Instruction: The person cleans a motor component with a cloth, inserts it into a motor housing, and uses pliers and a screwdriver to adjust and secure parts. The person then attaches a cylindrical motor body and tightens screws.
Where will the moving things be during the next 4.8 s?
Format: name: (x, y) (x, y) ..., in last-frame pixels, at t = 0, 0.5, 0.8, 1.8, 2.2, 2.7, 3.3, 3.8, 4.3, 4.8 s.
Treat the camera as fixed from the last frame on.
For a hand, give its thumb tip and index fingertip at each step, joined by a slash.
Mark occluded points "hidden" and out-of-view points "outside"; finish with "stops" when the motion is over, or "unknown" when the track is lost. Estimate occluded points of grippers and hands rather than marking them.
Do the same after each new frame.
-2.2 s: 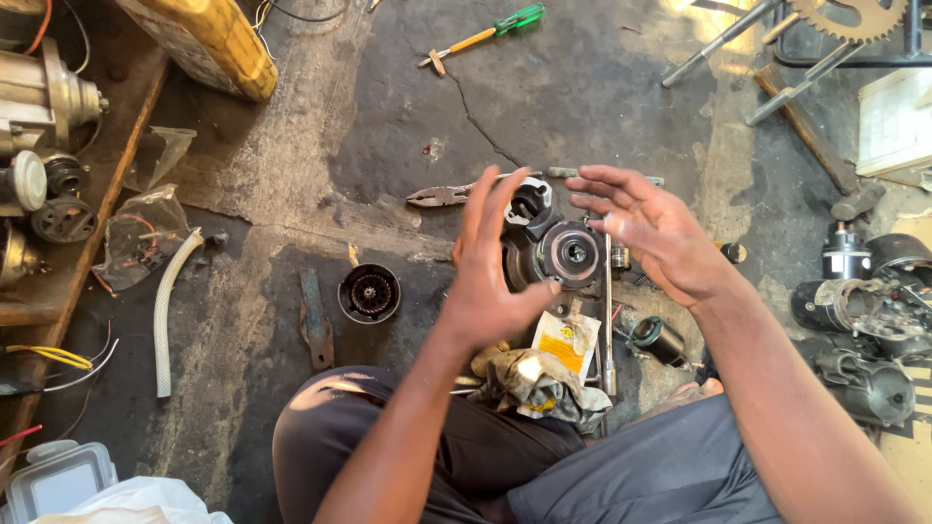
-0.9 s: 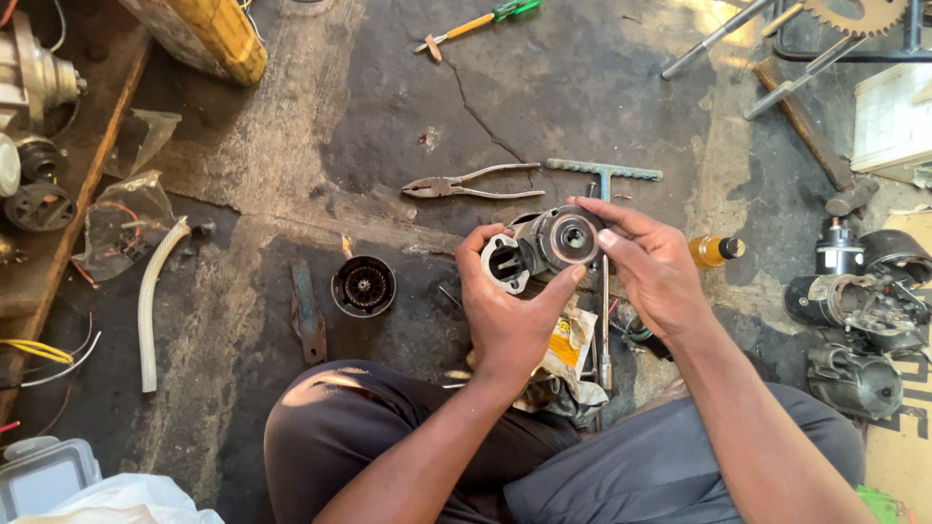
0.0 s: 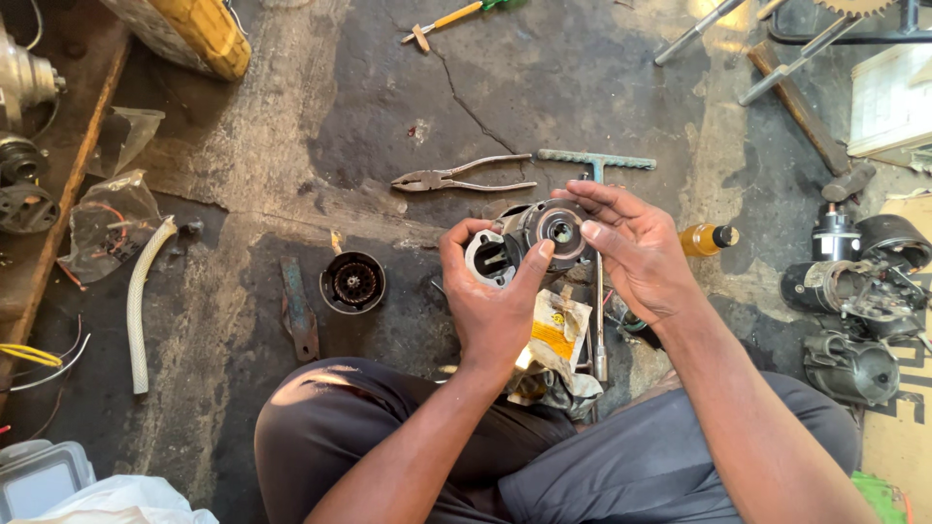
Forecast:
metal motor housing with white flange: (518, 247) (522, 244) (523, 220) (575, 252) (597, 263) (611, 253) (571, 261) (581, 236) stops
round metal cover plate: (558, 233) (561, 232) (563, 231) (581, 223) (596, 234) (605, 234) (633, 234) (624, 251) stops
steel pliers: (446, 179) (446, 179) (442, 170) (708, 176) (673, 260) (674, 183) (669, 182) (638, 319) (631, 319) (628, 322)
left hand: (546, 247)/(490, 228) (557, 252)/(493, 228) (568, 268)/(538, 195) (577, 260)/(573, 183) (569, 281)/(596, 189) (590, 270)/(603, 205) (608, 282)/(632, 184) (611, 301)/(627, 204) (618, 299)/(625, 204) (623, 294)/(630, 213)
right hand: (587, 229)/(575, 186) (521, 173)/(507, 131) (511, 193)/(482, 154) (660, 269)/(652, 252) (629, 342)/(613, 319) (571, 274)/(583, 217) (584, 268)/(580, 238) (627, 416)/(585, 367) (618, 420)/(591, 392) (610, 418)/(623, 421)

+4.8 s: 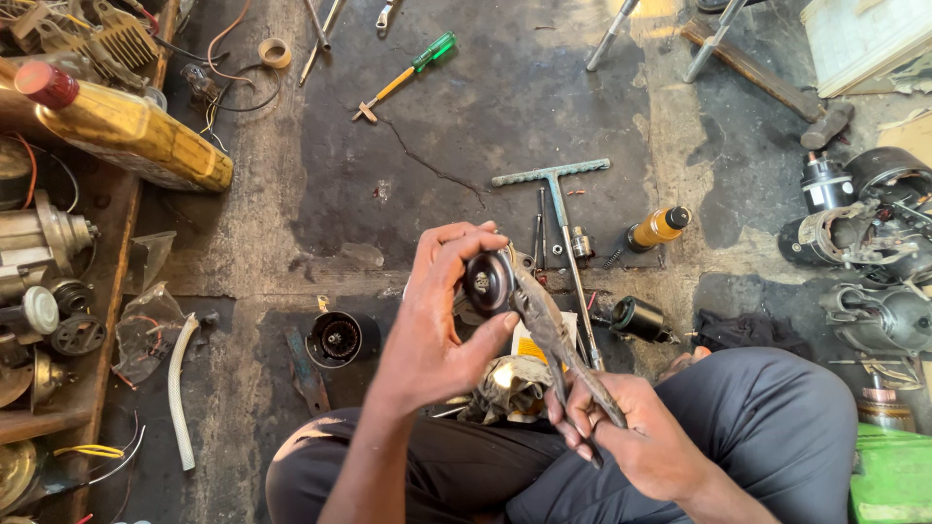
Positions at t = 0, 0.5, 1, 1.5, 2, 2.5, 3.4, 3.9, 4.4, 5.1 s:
round metal cover plate: (488, 282) (473, 307) (471, 310) (476, 310) (479, 310) (482, 306) (462, 305) (465, 302) (469, 309) (474, 315)
steel pliers: (550, 336) (525, 375) (526, 368) (533, 370) (534, 371) (533, 369) (522, 372) (522, 369) (524, 374) (533, 377)
left hand: (510, 315)/(499, 242) (448, 261)/(470, 281) (444, 267)/(472, 285) (446, 271)/(473, 290) (451, 273)/(479, 289) (457, 266)/(479, 291) (444, 260)/(462, 283) (441, 258)/(461, 286) (443, 265)/(458, 294) (449, 268)/(460, 300)
right hand: (581, 432)/(588, 433) (579, 456)/(536, 443) (571, 449)/(568, 458) (557, 437)/(579, 458) (559, 450)/(583, 466) (554, 445)/(570, 465) (574, 465)/(531, 446) (574, 460)/(529, 443) (543, 426)/(524, 452) (545, 432)/(533, 449)

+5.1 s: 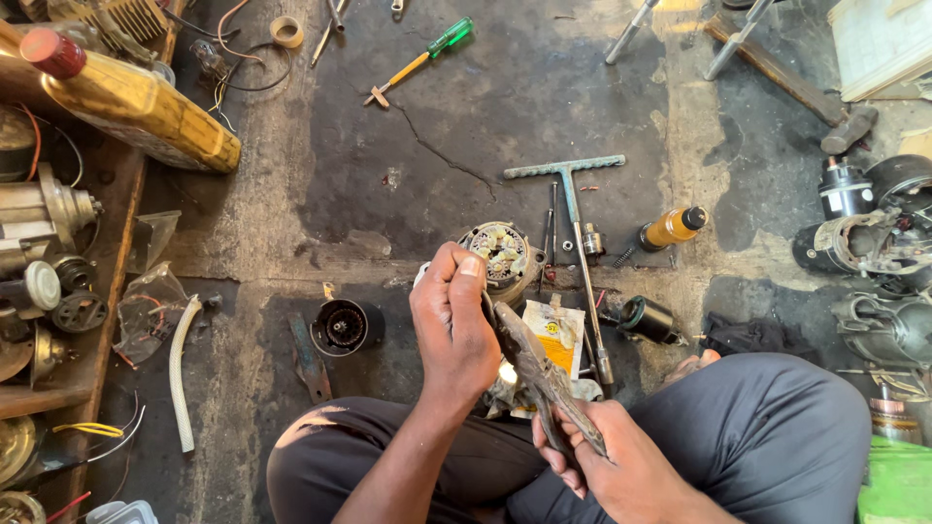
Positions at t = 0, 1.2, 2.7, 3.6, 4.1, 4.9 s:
metal motor housing with white flange: (501, 261) (501, 261) (490, 266) (474, 273) stops
round metal cover plate: (489, 309) (484, 292) (546, 247) (503, 259) stops
left hand: (465, 260)/(475, 293) (466, 247)/(479, 263) (487, 327)/(449, 244) (471, 309)/(460, 221) (470, 306)/(469, 233) (466, 307)/(469, 232)
right hand: (553, 428)/(541, 445) outside/(621, 505) (536, 286)/(578, 196) (498, 304)/(525, 215) (501, 303)/(515, 205) (498, 295)/(520, 218)

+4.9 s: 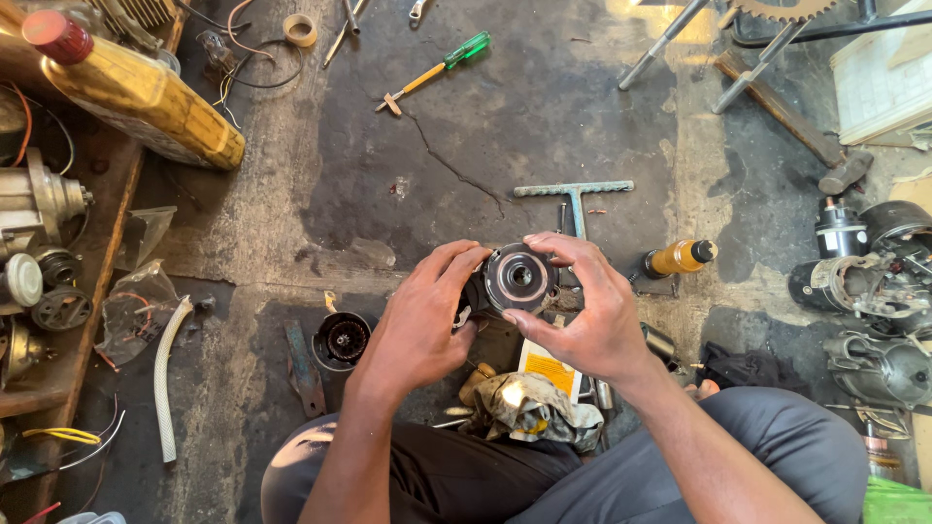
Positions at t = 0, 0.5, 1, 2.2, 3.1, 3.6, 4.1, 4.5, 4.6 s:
left hand: (473, 326)/(482, 250) (473, 324)/(481, 250) (488, 328)/(483, 248) (503, 314)/(491, 255) (512, 323)/(500, 245) (511, 325)/(494, 241) (513, 297)/(497, 246) (520, 302)/(500, 246) (524, 302)/(501, 245)
right hand: (509, 317)/(538, 242) (497, 327)/(536, 238) (510, 320)/(534, 226) (534, 316)/(528, 244) (549, 302)/(536, 266) (535, 305)/(530, 246) (569, 261)/(545, 220) (544, 284)/(524, 243) (543, 284)/(522, 247)

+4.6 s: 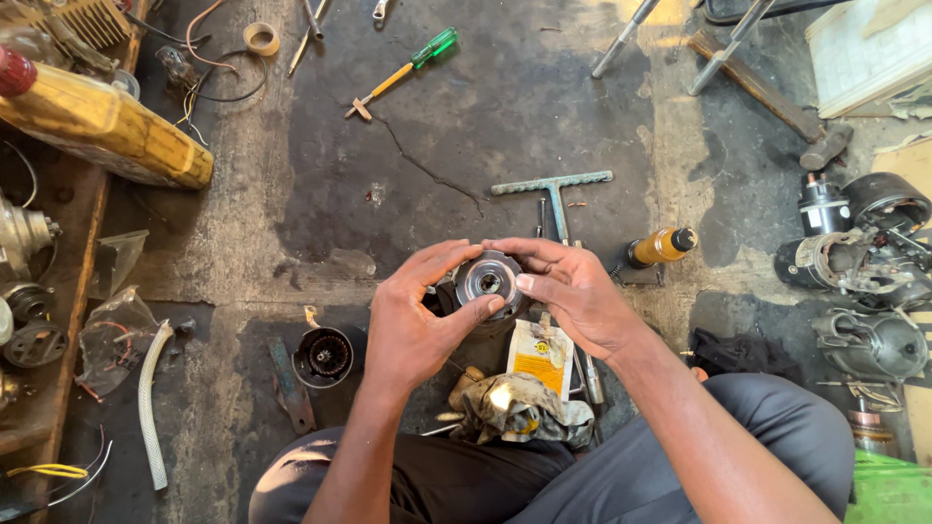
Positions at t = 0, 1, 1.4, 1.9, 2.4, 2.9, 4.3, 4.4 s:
metal motor housing with white flange: (456, 294) (457, 299) (469, 295) (473, 308) (449, 310) (450, 302) (456, 295) (456, 295)
left hand: (499, 304)/(473, 247) (500, 307)/(481, 254) (526, 316)/(494, 274) (507, 320)/(456, 258) (484, 337)/(446, 248) (465, 301)/(451, 271) stops
right hand: (520, 283)/(497, 246) (525, 296)/(501, 240) (525, 293)/(500, 273) (513, 294)/(491, 262) (500, 323)/(483, 261) (503, 319)/(479, 270) (494, 277)/(471, 253) (496, 286)/(471, 252)

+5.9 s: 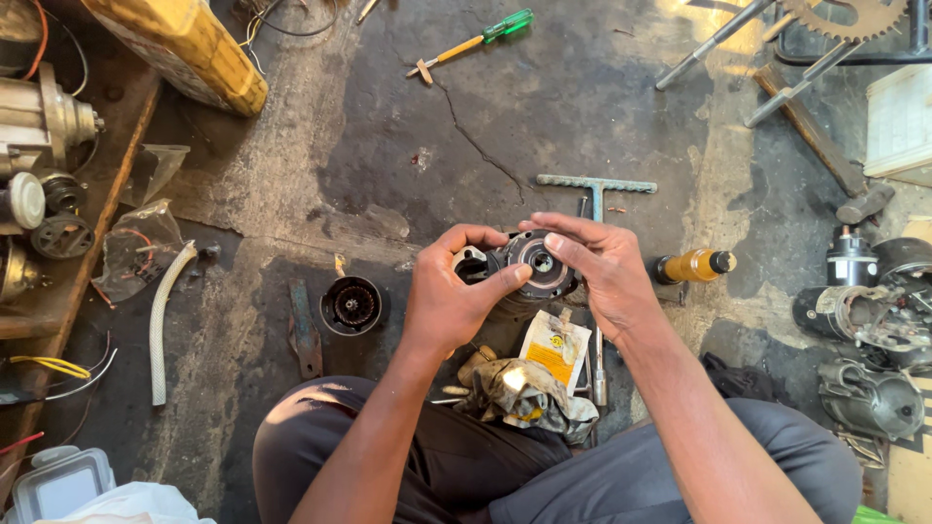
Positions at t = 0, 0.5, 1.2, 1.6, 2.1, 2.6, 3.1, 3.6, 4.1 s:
black cylindrical motor body: (351, 306) (351, 306) (351, 306) (351, 306) (371, 298) (515, 400) (565, 458) (489, 432) (471, 416)
dirty crumpled cloth: (529, 397) (529, 397) (522, 414) (516, 449) (591, 498) stops
left hand: (523, 272)/(505, 246) (525, 288)/(494, 214) (494, 302)/(476, 222) (354, 259)/(317, 187) (365, 315)/(381, 271) (522, 447)/(505, 371) (592, 514)/(548, 408) (523, 442)/(485, 370) (490, 412)/(454, 357)
right hand: (550, 244)/(536, 224) (569, 239)/(556, 208) (561, 412)/(560, 395) (574, 429)/(572, 396) (587, 420)/(568, 389) (604, 363)/(539, 340) (559, 407)/(537, 405) (536, 309)/(598, 222) (541, 310)/(530, 216)

